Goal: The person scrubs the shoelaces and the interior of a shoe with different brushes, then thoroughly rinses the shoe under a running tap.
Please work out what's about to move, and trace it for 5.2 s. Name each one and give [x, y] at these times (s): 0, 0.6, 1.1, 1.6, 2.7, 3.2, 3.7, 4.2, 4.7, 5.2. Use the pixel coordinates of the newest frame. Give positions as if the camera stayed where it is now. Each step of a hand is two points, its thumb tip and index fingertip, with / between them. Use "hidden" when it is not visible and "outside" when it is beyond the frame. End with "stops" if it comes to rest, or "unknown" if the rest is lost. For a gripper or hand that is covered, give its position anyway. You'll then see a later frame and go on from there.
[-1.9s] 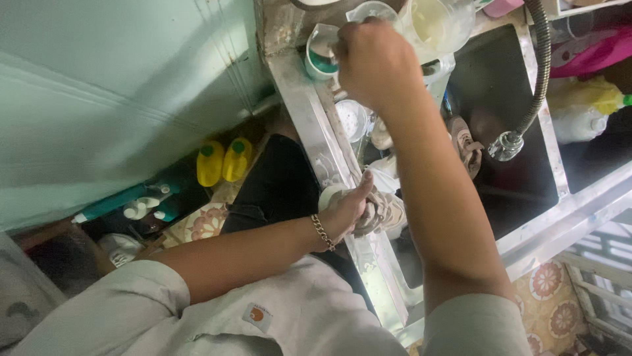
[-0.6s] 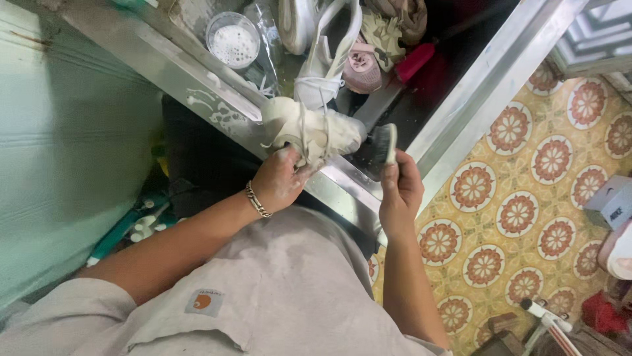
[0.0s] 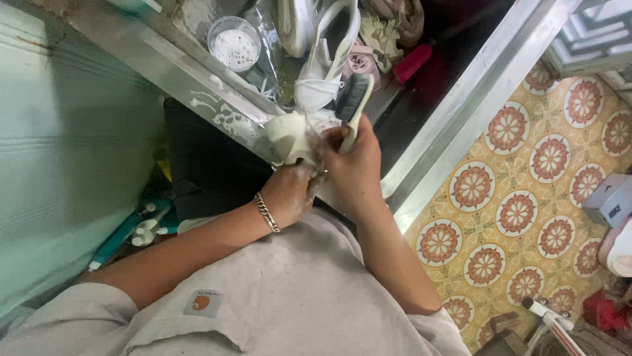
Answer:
cream lace-up sneaker: [302, 140] [310, 142] [306, 140] [313, 135] [311, 137] [311, 138] [309, 138] [311, 135] [316, 129] [310, 133]
white-handled scrub brush with dark bristles: [354, 109] [406, 131] [362, 128] [366, 145] [350, 143] [357, 134] [328, 147] [357, 140] [306, 166] [326, 134]
left hand: [318, 179]/[312, 176] [310, 136]/[300, 161] [327, 136]/[317, 153] [315, 136]/[308, 149] [305, 130]/[300, 145] [311, 139]/[310, 152] [313, 140]/[301, 148] [247, 100]/[326, 113] [229, 88]/[336, 118] [237, 103]/[334, 112]
right hand: [315, 141]/[337, 129] [348, 134]/[374, 137] [323, 141]/[342, 133] [369, 154]/[384, 130] [345, 152]/[346, 140] [357, 146]/[359, 135] [328, 158]/[327, 148] [356, 154]/[358, 141] [300, 169]/[304, 163] [321, 146]/[326, 137]

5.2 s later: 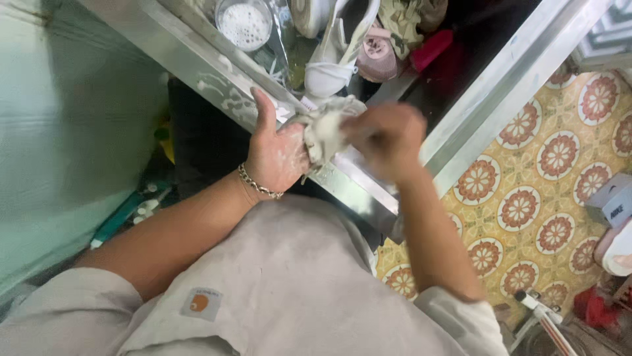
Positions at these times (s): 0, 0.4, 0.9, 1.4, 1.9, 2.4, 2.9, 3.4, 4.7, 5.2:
cream lace-up sneaker: [326, 127] [328, 123] [328, 119] [322, 123] [322, 124] [324, 105] [301, 103] [294, 98] [302, 67] [290, 53]
white-handled scrub brush with dark bristles: [344, 130] [322, 155] [343, 153] [371, 120] [346, 145] [415, 89] [361, 63] [367, 94] [331, 113] [317, 115]
left hand: [250, 91]/[351, 104] [245, 101]/[317, 120] [273, 86]/[342, 90] [255, 72]/[323, 82] [258, 68]/[326, 81] [289, 75]/[315, 90] [303, 166]/[288, 146] [287, 152]/[226, 79] [302, 76]/[297, 67] [293, 60]/[275, 23]
right hand: [338, 143]/[343, 132] [311, 158]/[316, 154] [331, 152]/[336, 156] [369, 117]/[368, 121] [338, 147]/[346, 151] [417, 91]/[420, 88] [331, 101]/[346, 69] [343, 110]/[351, 105] [333, 116]/[327, 116] [317, 94]/[325, 108]

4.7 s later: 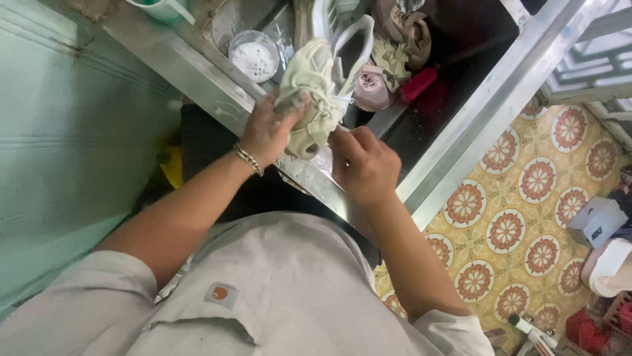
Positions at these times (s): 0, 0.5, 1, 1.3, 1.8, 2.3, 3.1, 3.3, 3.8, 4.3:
cream lace-up sneaker: [310, 97] [299, 85] [286, 48] [261, 26] [238, 27] [268, 31] [333, 119] stops
white-handled scrub brush with dark bristles: [336, 136] [321, 138] [309, 112] [300, 102] [319, 97] [334, 93] [340, 160] [320, 157] stops
left hand: [311, 104]/[304, 96] [303, 91]/[287, 59] [279, 44]/[281, 43] [256, 45]/outside [228, 31]/[231, 27] [262, 21]/[255, 21] [331, 121]/[317, 121] [335, 120]/[316, 103] [339, 122]/[320, 106] [334, 118]/[319, 100]
right hand: [337, 139]/[332, 139] [322, 120]/[328, 132] [304, 111]/[306, 115] [304, 97]/[300, 101] [311, 76]/[309, 62] [351, 106]/[346, 93] [335, 159]/[342, 156] [314, 156]/[320, 159] [325, 161]/[337, 165] [315, 161]/[320, 154]

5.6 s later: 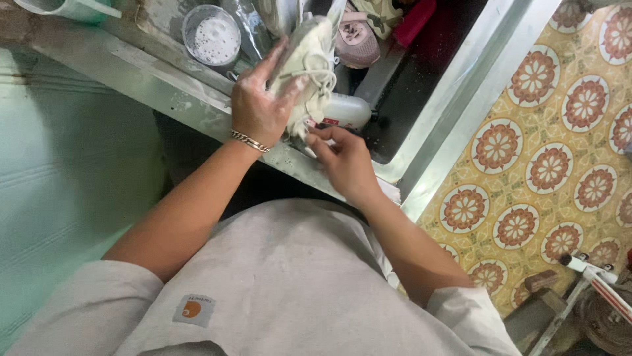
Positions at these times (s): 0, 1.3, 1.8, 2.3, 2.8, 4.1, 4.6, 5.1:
cream lace-up sneaker: [307, 77] [295, 74] [295, 66] [288, 62] [242, 53] [246, 86] [290, 128] [299, 143]
white-handled scrub brush with dark bristles: [312, 136] [304, 133] [308, 131] [313, 129] [365, 131] [314, 72] [342, 101] [335, 98]
left hand: [303, 76]/[285, 37] [285, 74]/[280, 38] [285, 66]/[290, 66] [272, 64]/[274, 44] [251, 71]/[220, 29] [253, 119]/[245, 84] [305, 151]/[279, 125] [293, 164]/[295, 89]
right hand: [310, 137]/[311, 144] [303, 128]/[308, 141] [301, 122]/[305, 118] [316, 115]/[321, 133] [375, 135]/[365, 128] [301, 99]/[306, 102] [311, 140]/[331, 129] [315, 155]/[319, 113]

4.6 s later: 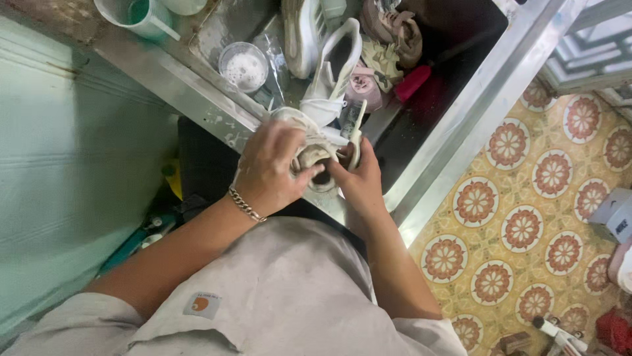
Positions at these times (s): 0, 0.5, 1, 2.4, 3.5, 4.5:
cream lace-up sneaker: [308, 148] [315, 163] [309, 150] [308, 141] stops
white-handled scrub brush with dark bristles: [354, 133] [352, 129] [353, 175] [324, 166] stops
left hand: [319, 169]/[303, 142] [306, 180]/[318, 117] [314, 184]/[324, 128] [306, 176]/[319, 121] [303, 181]/[318, 128] [301, 180]/[319, 129]
right hand: [323, 162]/[341, 156] [328, 174]/[337, 138] [356, 191]/[367, 165] [318, 177]/[319, 171] [334, 173]/[336, 172] [332, 173]/[332, 170]

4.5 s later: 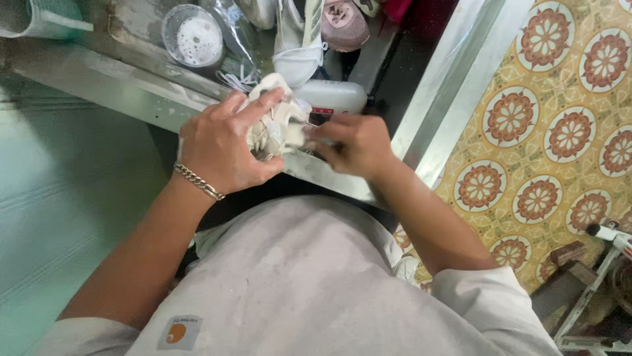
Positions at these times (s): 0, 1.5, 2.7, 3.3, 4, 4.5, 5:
cream lace-up sneaker: [274, 119] [262, 112] [285, 133] [314, 130] [315, 133] [311, 135] [309, 139]
white-handled scrub brush with dark bristles: [306, 136] [316, 131] [329, 106] [369, 59] [324, 60] [310, 80] [315, 71]
left hand: [278, 161]/[281, 96] [278, 148]/[263, 82] [254, 50]/[284, 59] [322, 71]/[326, 46] [321, 62]/[330, 71] [326, 74]/[323, 78] [312, 74]/[315, 78]
right hand: [312, 144]/[312, 139] [323, 142]/[324, 133] [347, 134]/[341, 105] [363, 64]/[391, 39] outside/[345, 45] [310, 46]/[319, 53] [335, 27]/[336, 42]

